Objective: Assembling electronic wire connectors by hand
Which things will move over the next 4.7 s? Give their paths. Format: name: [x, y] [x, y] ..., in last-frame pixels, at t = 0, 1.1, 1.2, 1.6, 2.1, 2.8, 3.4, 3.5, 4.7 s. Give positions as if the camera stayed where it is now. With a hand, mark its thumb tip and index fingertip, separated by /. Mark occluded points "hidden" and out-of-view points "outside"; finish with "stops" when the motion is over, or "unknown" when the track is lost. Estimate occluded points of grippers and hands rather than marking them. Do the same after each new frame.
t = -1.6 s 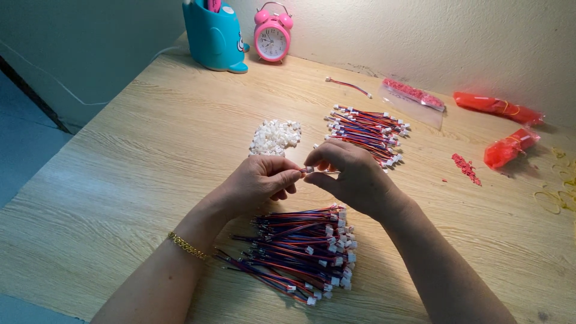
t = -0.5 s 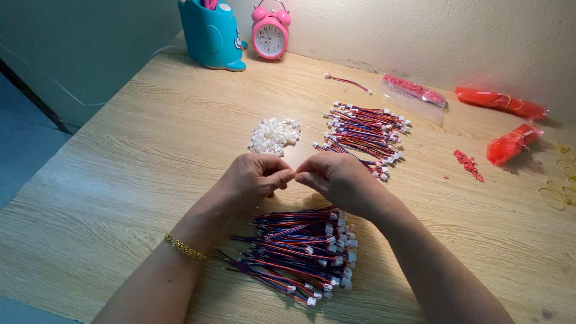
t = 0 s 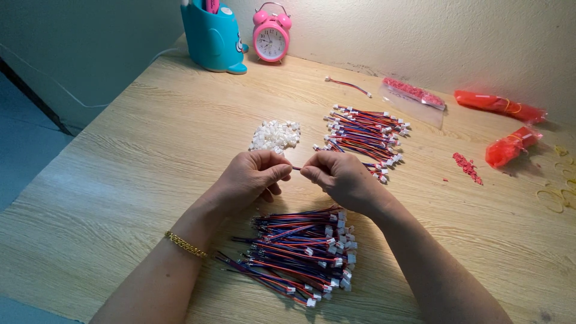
small white connector housing: hidden hidden hidden [271, 160] [277, 161] [286, 166] stops
left hand: [290, 169]/[290, 168] [281, 158]/[282, 161] [263, 144]/[262, 139] [267, 160]/[269, 164] [278, 169]/[276, 161] [288, 160]/[289, 161] [290, 168]/[291, 168] [289, 168]/[291, 169] [287, 157]/[291, 161]

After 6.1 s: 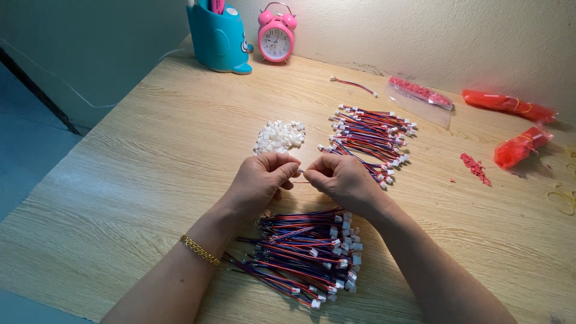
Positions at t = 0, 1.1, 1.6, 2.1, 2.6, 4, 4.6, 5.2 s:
red, blue and black wire harness: [303, 174] [301, 176] [304, 174] [299, 163] [301, 163] [300, 166] [342, 171] [356, 173]
small white connector housing: [300, 170] [298, 171] [301, 168] [292, 162] [290, 165] [292, 167] [330, 171] [330, 174]
left hand: [298, 164]/[298, 164] [297, 165]/[298, 170] [300, 164]/[300, 166] [294, 155]/[294, 166] [291, 157]/[294, 168] [293, 161]/[296, 170] [291, 156]/[292, 156] [300, 168]/[300, 165]
right hand: [309, 177]/[307, 180] [307, 171]/[304, 175] [308, 172]/[307, 176] [307, 172]/[303, 168] [307, 164]/[304, 164] [304, 169]/[306, 171] [327, 159]/[329, 157] [337, 209]/[330, 210]

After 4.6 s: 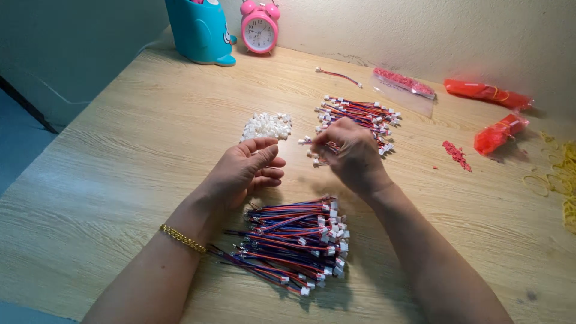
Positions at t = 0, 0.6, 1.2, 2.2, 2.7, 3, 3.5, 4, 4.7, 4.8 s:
red, blue and black wire harness: [328, 160] [341, 162] hidden hidden hidden hidden hidden hidden hidden hidden
red, blue and black wire harness: hidden [295, 203] [295, 183] [302, 160] [295, 154] [295, 158] [298, 159] [282, 161] [284, 159] [283, 156]
left hand: [276, 146]/[277, 147] [286, 159]/[286, 156] [294, 157]/[300, 142] [295, 165]/[300, 163] [271, 156]/[274, 156] [267, 156]/[270, 157] [272, 160]/[274, 161] [274, 157]/[277, 156] stops
right hand: [312, 149]/[315, 147] [323, 198]/[317, 200] [316, 159]/[317, 135] [309, 151]/[304, 143] [317, 150]/[317, 152] [323, 157]/[323, 162] [322, 153]/[327, 137] [291, 165]/[288, 171] [290, 164]/[289, 168] [290, 160]/[288, 163]

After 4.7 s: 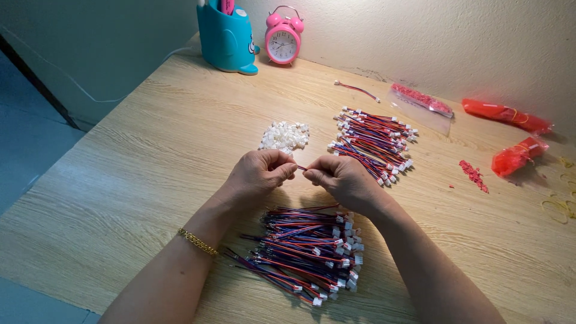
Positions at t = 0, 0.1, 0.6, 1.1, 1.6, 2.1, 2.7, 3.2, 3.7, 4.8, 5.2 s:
small white connector housing: hidden hidden hidden hidden [286, 158] [291, 161] [291, 154] [300, 165] [300, 166] [303, 171] [304, 172]
left hand: [295, 167]/[297, 167] [295, 165]/[296, 165] [300, 165]/[299, 164] [298, 163]/[300, 165] [282, 159]/[285, 156] [288, 165]/[287, 162] [291, 156]/[291, 157] [299, 168]/[299, 161] [297, 163]/[295, 154] [299, 172]/[302, 165] [302, 172]/[302, 164]
right hand: [308, 174]/[306, 178] [307, 170]/[305, 173] [310, 160]/[308, 156] [304, 167]/[304, 171] [311, 163]/[312, 168] [312, 163]/[314, 168] [311, 169]/[311, 173] stops

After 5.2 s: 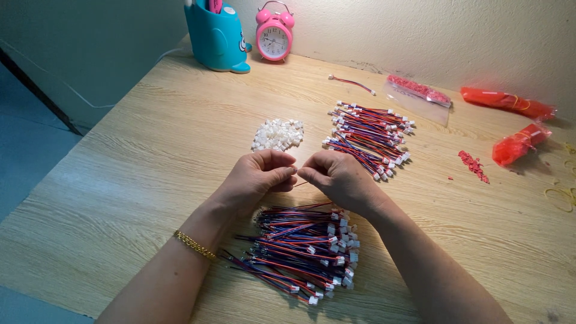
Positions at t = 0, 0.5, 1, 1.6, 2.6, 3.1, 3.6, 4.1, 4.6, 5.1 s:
red, blue and black wire harness: [299, 176] [300, 170] [297, 173] [292, 165] [293, 161] [293, 162] [294, 163] [292, 164] [328, 154] [341, 159]
small white connector housing: [296, 170] [295, 168] [295, 167] [291, 162] [287, 162] [288, 162] [291, 163] [290, 163] [317, 153] [313, 154]
left hand: [294, 170]/[294, 162] [294, 167]/[295, 161] [295, 166]/[294, 164] [289, 160]/[291, 158] [283, 157]/[288, 156] [284, 159]/[288, 157] [286, 162]/[290, 160] [288, 161]/[290, 159] [289, 160]/[289, 151] [301, 175]/[303, 167]
right hand: [302, 170]/[302, 175] [303, 173]/[303, 176] [301, 169]/[302, 172] [295, 166]/[293, 161] [298, 163]/[301, 164] [297, 164]/[298, 165] [298, 163]/[301, 166] [294, 165]/[297, 168] [325, 160]/[327, 158] [331, 202]/[333, 200]

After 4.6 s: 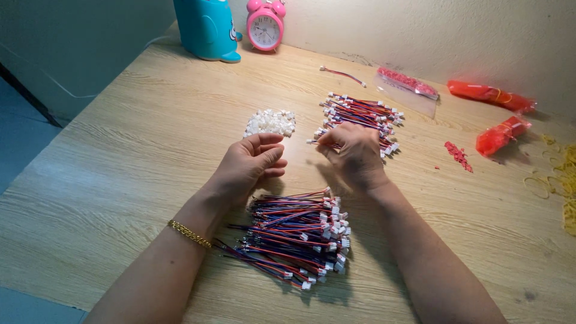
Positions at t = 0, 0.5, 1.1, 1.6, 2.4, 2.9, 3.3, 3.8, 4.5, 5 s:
red, blue and black wire harness: [320, 142] [332, 147] hidden hidden hidden hidden hidden hidden hidden hidden
red, blue and black wire harness: hidden [297, 193] [308, 163] [313, 150] [300, 166] [297, 168] [300, 164] [294, 163] [286, 153] [288, 150]
left hand: [282, 148]/[281, 140] [294, 163]/[296, 155] [309, 162]/[316, 157] [293, 163]/[298, 164] [291, 166]/[295, 166] [289, 165]/[295, 166] [286, 168]/[290, 168] [286, 169]/[286, 168] [280, 151]/[281, 155] [280, 148]/[282, 149]
right hand: [317, 148]/[319, 147] [323, 190]/[325, 187] [318, 160]/[310, 156] [335, 139]/[330, 132] [307, 160]/[312, 163] [309, 165]/[317, 170] [314, 161]/[320, 167] [309, 162]/[311, 167] [295, 154]/[293, 158] [295, 152]/[293, 148]

